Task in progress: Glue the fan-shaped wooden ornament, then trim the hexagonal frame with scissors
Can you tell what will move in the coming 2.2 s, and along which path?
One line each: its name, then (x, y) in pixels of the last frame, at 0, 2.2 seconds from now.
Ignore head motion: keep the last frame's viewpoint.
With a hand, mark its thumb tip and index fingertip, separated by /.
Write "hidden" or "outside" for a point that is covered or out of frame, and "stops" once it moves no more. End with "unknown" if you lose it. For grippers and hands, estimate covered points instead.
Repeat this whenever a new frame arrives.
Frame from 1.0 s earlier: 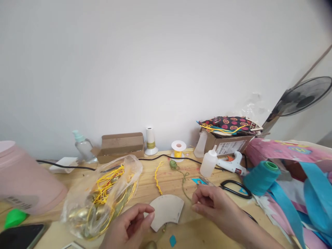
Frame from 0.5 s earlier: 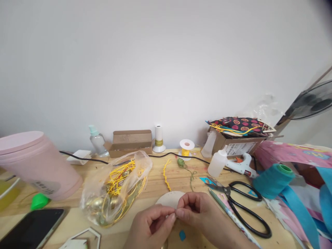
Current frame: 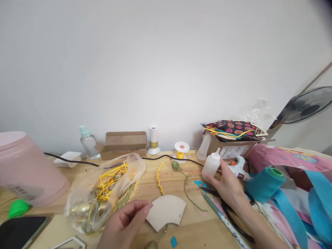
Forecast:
translucent white glue bottle: (211, 165) (213, 202)
small pink patterned cutout: (151, 205) (167, 225)
left hand: (152, 202)/(151, 204) (166, 220)/(167, 229)
right hand: (207, 171)/(212, 159) (194, 215)/(194, 190)

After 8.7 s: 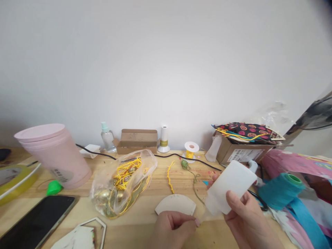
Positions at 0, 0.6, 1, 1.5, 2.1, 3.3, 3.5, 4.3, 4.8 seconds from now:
translucent white glue bottle: (229, 188) (232, 192) (231, 191) (229, 187) (228, 187) (227, 187) (227, 187) (231, 192) (232, 196)
right hand: (228, 189)/(219, 169) (225, 197)/(219, 176) (226, 192)/(219, 171) (224, 188)/(220, 171) (224, 189)/(219, 170) (224, 189)/(218, 170) (221, 189)/(218, 170) (223, 194)/(219, 179) (221, 204)/(216, 184)

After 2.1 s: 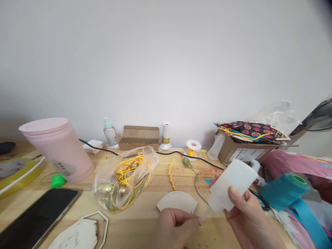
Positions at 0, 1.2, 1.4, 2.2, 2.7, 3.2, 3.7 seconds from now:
translucent white glue bottle: (231, 185) (231, 185) (231, 186) (235, 190) (236, 194) (237, 195) (234, 190)
right hand: (228, 188)/(221, 169) (227, 187)/(221, 169) (225, 188)/(221, 168) (227, 192)/(223, 177) (224, 202)/(219, 182) (223, 205)/(220, 183) (229, 192)/(222, 170)

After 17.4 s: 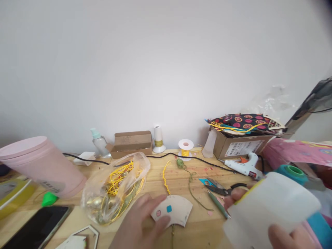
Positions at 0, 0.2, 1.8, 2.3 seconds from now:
translucent white glue bottle: hidden hidden (268, 178) (287, 177)
left hand: (163, 211)/(166, 197) (155, 187)/(162, 186) (201, 206)/(203, 206) unknown

